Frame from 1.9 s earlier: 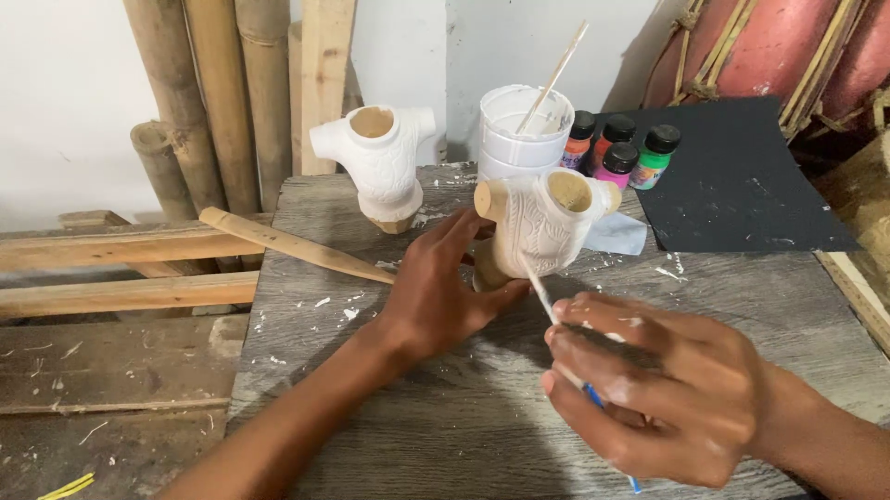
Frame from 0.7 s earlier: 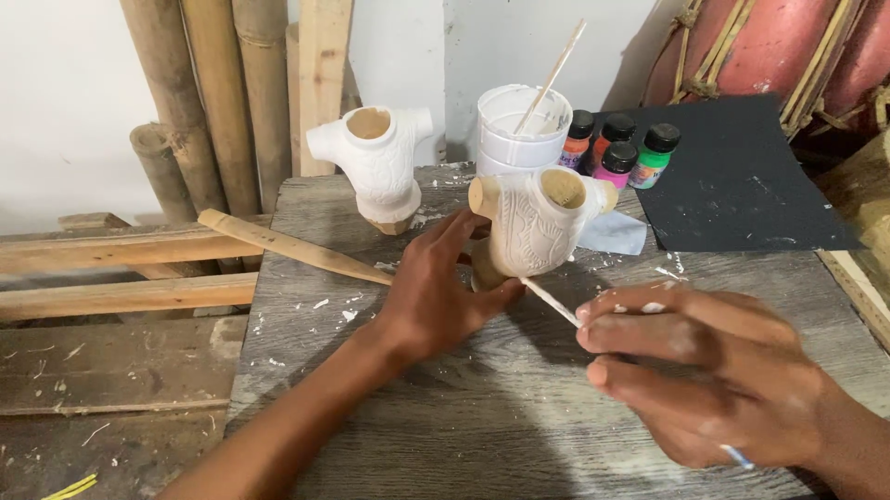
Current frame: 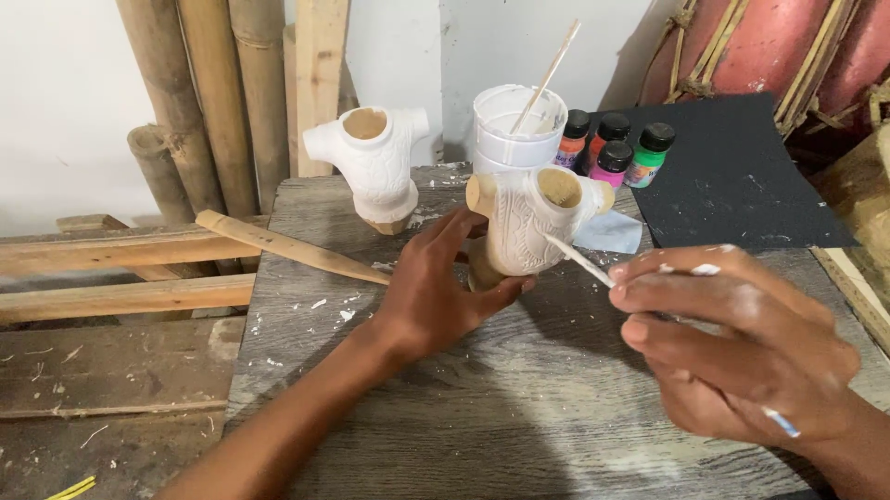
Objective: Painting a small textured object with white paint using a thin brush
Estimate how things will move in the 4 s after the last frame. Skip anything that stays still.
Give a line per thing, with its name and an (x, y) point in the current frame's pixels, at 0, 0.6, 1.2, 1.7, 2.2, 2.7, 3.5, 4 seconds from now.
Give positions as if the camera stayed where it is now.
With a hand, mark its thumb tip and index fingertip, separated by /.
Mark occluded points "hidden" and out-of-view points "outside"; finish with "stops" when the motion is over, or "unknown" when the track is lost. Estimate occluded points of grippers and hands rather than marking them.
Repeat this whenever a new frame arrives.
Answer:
thin blue-handled paintbrush: (669, 332) (659, 333) (650, 348) (636, 344) (627, 346) (647, 323) (642, 341) (638, 336)
right hand: (636, 326)/(628, 321) (620, 332)/(621, 325) (600, 349)/(608, 339) (607, 351)/(597, 342) (594, 350)/(586, 342) (615, 312)/(603, 318) (609, 346)/(604, 339) (607, 334)/(590, 335)

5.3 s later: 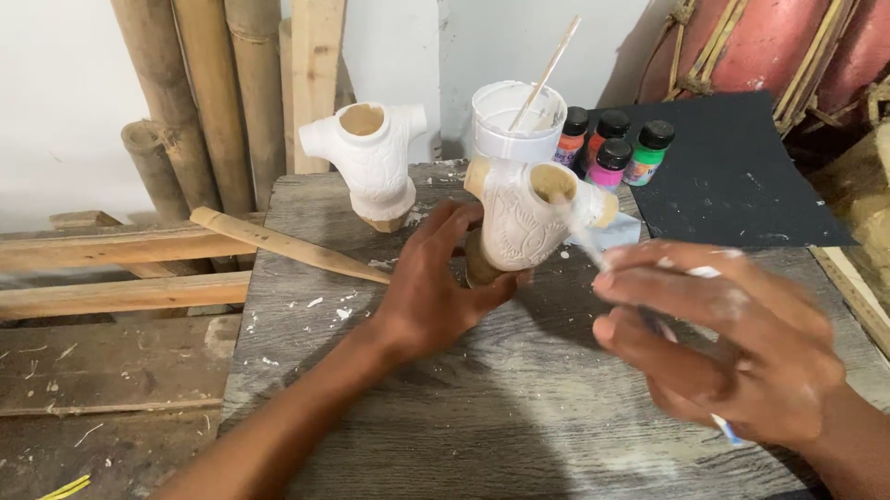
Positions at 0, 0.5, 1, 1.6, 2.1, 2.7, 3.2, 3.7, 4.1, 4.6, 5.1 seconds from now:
thin blue-handled paintbrush: (647, 319) (645, 321) (679, 304) (698, 286) (732, 253) (694, 284) (699, 286) (729, 259) (724, 273) (688, 298) (669, 319)
left hand: (522, 278)/(495, 215) (519, 270)/(491, 216) (513, 273)/(493, 215) (510, 273)/(491, 221) (503, 274)/(496, 225) (503, 274)/(489, 223) (510, 270)/(490, 230) (499, 276)/(490, 228) stops
right hand: (603, 314)/(603, 321) (604, 312)/(603, 310) (657, 328)/(634, 309) (646, 285)/(650, 284) (708, 230)/(696, 259) (667, 282)/(644, 277) (665, 266)/(649, 275) (692, 250)/(692, 268) (706, 277)/(696, 286) (651, 305)/(635, 294) (632, 336)/(621, 316)

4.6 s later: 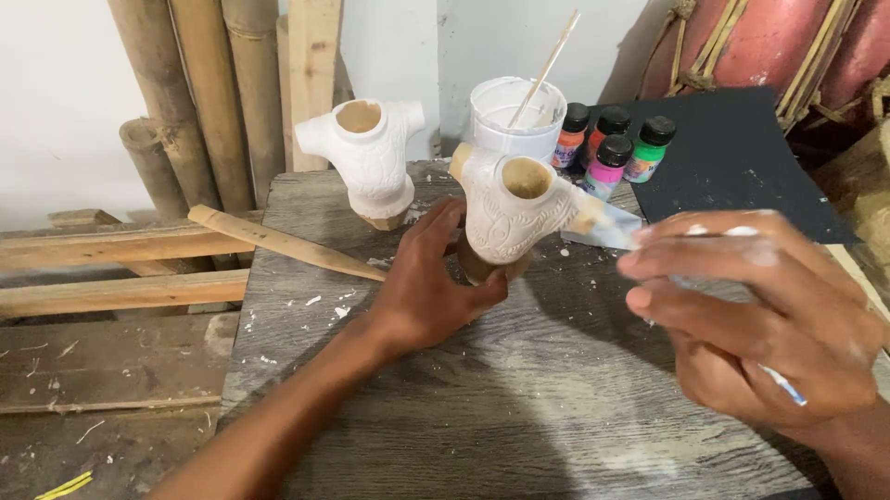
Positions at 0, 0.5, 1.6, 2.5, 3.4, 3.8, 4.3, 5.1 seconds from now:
thin blue-handled paintbrush: (687, 297) (667, 319) (632, 329) (652, 335) (649, 318) (675, 303) (705, 271) (684, 235)
left hand: (500, 272)/(495, 227) (498, 273)/(491, 219) (497, 274)/(488, 230) (519, 274)/(490, 215) (517, 270)/(491, 211) (515, 267)/(490, 210) (515, 272)/(484, 202) (517, 272)/(489, 208)
right hand: (649, 304)/(633, 293) (630, 335)/(619, 316) (593, 327)/(594, 345) (608, 333)/(605, 331) (611, 327)/(606, 322) (633, 306)/(619, 298) (669, 262)/(661, 270) (652, 217)/(653, 247)

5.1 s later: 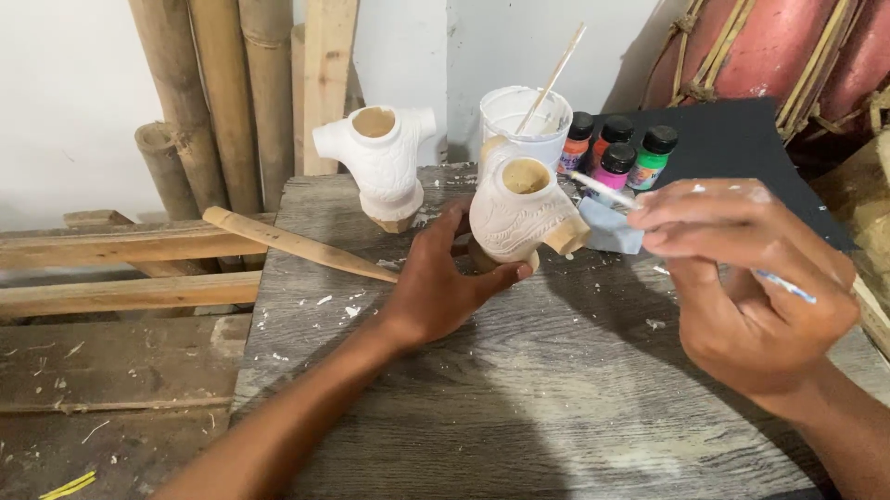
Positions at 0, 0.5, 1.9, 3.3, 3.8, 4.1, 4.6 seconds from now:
thin blue-handled paintbrush: (688, 235) (687, 262) (720, 231) (703, 264) (697, 279) (675, 297) (659, 312)
left hand: (527, 272)/(499, 211) (529, 271)/(498, 207) (530, 274)/(506, 211) (537, 278)/(497, 220) (530, 266)/(512, 221) (523, 268)/(514, 236) (531, 265)/(516, 233)
right hand: (658, 218)/(659, 246) (646, 265)/(650, 273) (701, 217)/(694, 242) (669, 266)/(672, 273) (661, 273)/(673, 286) (636, 287)/(633, 297) (620, 305)/(621, 315)

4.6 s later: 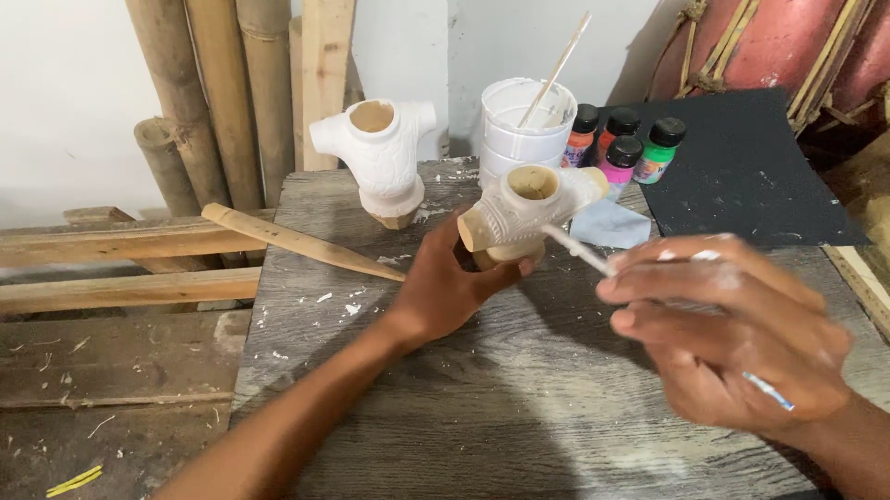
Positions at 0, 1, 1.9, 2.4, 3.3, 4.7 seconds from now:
partly painted carved shirt-shaped vase with bare sleeve ends: (523, 212) (532, 219) (537, 222) (539, 224) (531, 218) (528, 218)
thin blue-handled paintbrush: (667, 317) (643, 329) (663, 338) (662, 353) (652, 354) (644, 344)
right hand: (626, 309)/(627, 319) (601, 339)/(599, 331) (615, 335)/(619, 339) (624, 370)/(616, 358) (610, 359)/(601, 362) (614, 355)/(598, 349)

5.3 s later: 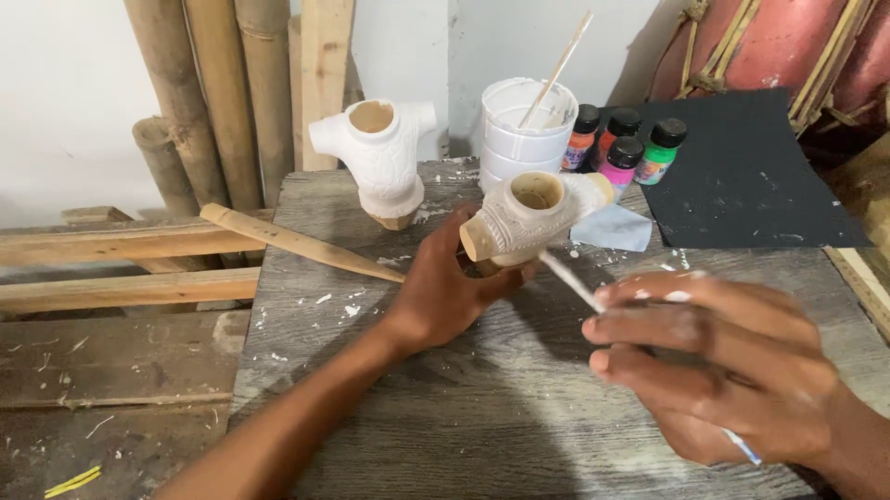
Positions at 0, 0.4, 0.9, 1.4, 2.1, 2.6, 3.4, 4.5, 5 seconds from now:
thin blue-handled paintbrush: (649, 358) (655, 347) (649, 350) (628, 373) (659, 343) (736, 289) (763, 251) (768, 250) (715, 234)
left hand: (531, 274)/(509, 225) (532, 272)/(510, 218) (532, 269)/(511, 234) (534, 272)/(511, 230) (536, 271)/(528, 249) (535, 270)/(526, 245) (530, 275)/(521, 245) (537, 271)/(525, 246) (538, 272)/(528, 236)
right hand: (605, 364)/(599, 357) (611, 353)/(600, 345) (611, 343)/(603, 362) (582, 399)/(591, 389) (620, 343)/(598, 348) (700, 258)/(683, 286) (720, 236)/(713, 248) (728, 232)/(732, 255) (669, 229)/(668, 246)

